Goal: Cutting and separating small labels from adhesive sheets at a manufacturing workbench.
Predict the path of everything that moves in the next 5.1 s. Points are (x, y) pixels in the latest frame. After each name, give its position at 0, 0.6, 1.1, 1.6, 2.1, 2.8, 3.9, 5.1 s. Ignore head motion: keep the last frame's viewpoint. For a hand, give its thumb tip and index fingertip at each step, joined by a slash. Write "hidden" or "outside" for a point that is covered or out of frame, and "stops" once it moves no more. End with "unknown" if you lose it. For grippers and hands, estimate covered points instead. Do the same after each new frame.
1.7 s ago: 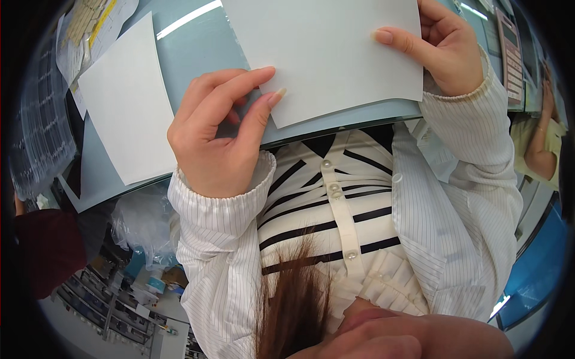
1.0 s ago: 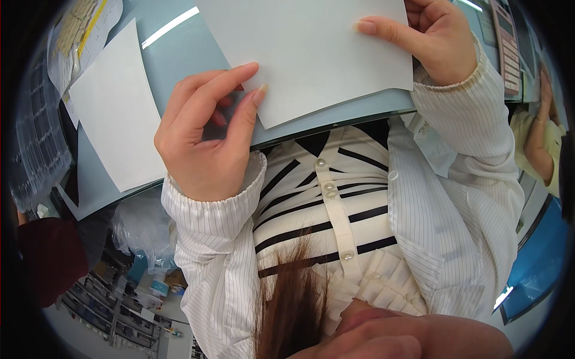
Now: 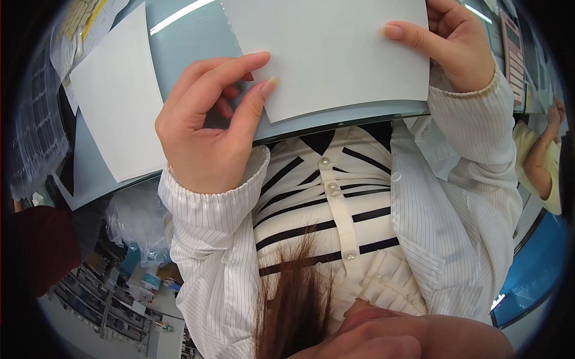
white adhesive label sheet: (328, 36) (326, 30) (325, 21) (324, 14) (330, 43) (329, 67) (310, 73) (320, 62)
white-handled craft knife: hidden hidden outside outside outside outside outside (277, 130)
wide white backing strip: hidden hidden hidden hidden hidden (345, 136) (332, 129) (298, 137)
left hand: (262, 88)/(259, 60) (261, 90)/(259, 62) (259, 92)/(270, 65) (267, 60)/(260, 11) (274, 78)/(254, 28) (243, 124)/(243, 91) (252, 132)/(271, 144) (263, 142)/(275, 134)
right hand: (385, 25)/outside (389, 33)/outside (382, 40)/(381, 1) (402, 55)/outside (354, 137)/(335, 92) (419, 49)/(388, 36) (449, 7)/outside (315, 121)/(292, 111)

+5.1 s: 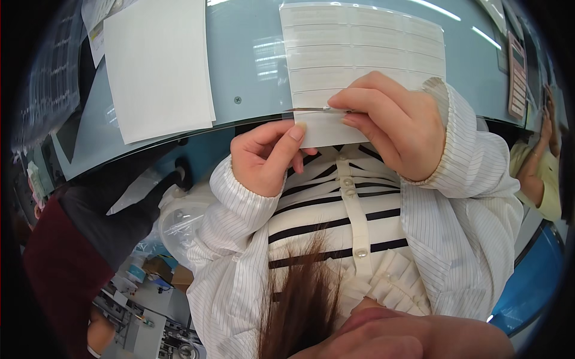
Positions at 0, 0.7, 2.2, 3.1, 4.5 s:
white adhesive label sheet: (364, 63) (364, 63) (367, 66) (359, 68) (377, 61)
white-handled craft knife: (334, 109) (317, 117) (356, 119) (403, 114) (399, 158)
wide white backing strip: (332, 131) (326, 135) (338, 139) (338, 139) (342, 164)
left hand: (297, 130)/(308, 127) (297, 132)/(304, 131) (295, 114)/(314, 94) (276, 111)/(298, 96) (316, 136)/(343, 121)
right hand: (357, 116)/(340, 100) (362, 138)/(334, 111) (383, 143)/(374, 122) (422, 143)/(415, 115) (368, 166)/(360, 143)

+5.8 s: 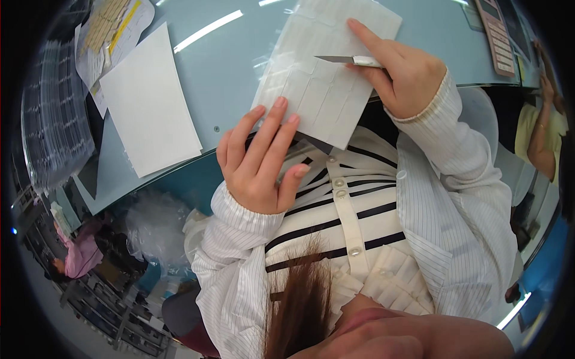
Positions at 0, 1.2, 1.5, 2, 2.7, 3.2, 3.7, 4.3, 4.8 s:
white adhesive label sheet: (323, 67) (320, 65) (321, 66) (323, 66) (307, 58) (307, 58) (307, 58) (315, 46) (314, 63)
white-handled craft knife: (364, 61) (334, 132) (330, 131) (329, 134) (353, 123) (434, 115) (396, 133) (479, 121) hidden
short clear film strip: (316, 144) (325, 141) (324, 141) (324, 143) (324, 135) (312, 146) (360, 144) hidden hidden
left hand: (306, 157)/(293, 118) (299, 152)/(305, 148) (299, 152)/(306, 148) (301, 152)/(307, 146) (297, 154)/(303, 145) (310, 171)/(317, 162) (320, 156)/(337, 137) (294, 127)/(295, 89) (299, 122)/(294, 85)
right hand: (370, 58)/(351, 21) (365, 132)/(346, 120) (362, 132)/(342, 121) (363, 145)/(348, 128) (391, 132)/(368, 113) (442, 127)/(439, 102) (383, 151)/(385, 147) (461, 112)/(463, 116) (455, 84)/(460, 72)

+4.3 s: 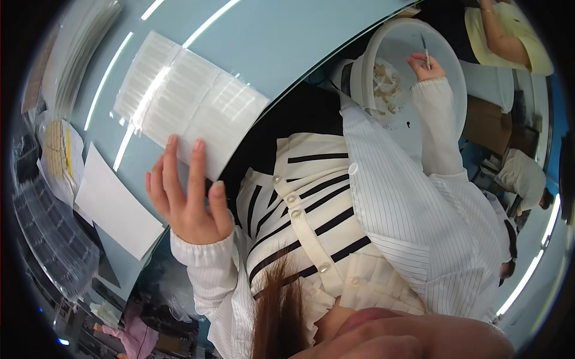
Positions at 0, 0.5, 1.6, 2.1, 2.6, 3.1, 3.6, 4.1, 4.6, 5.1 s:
white adhesive label sheet: (190, 103) (199, 118) (216, 115) (215, 120) (215, 123) (216, 126) (204, 128) stops
white-handled craft knife: (427, 56) hidden (249, 176) (229, 184) (221, 195) (228, 187) (253, 157) (286, 124) (367, 79) (328, 137)
long clear film strip: hidden (219, 166) (249, 158) (243, 169) (237, 187) (236, 186) (239, 177) (246, 169) (241, 192) (305, 165)
left hand: (213, 180)/(201, 145) (214, 174)/(200, 141) (218, 200)/(218, 188) (225, 203)/(222, 193) (226, 203)/(225, 197) (226, 205)/(224, 197) (221, 208)/(219, 200) (215, 211)/(216, 206) (229, 220)/(229, 217) (282, 186)/(288, 171)
right hand: (403, 57)/(409, 59) (361, 39)/(361, 22) (275, 159)/(243, 156) (263, 179)/(241, 172) (257, 189)/(229, 183) (265, 183)/(237, 175) (290, 150)/(264, 146) (321, 114)/(304, 111) (377, 79)/(369, 62) (325, 161)/(332, 152)

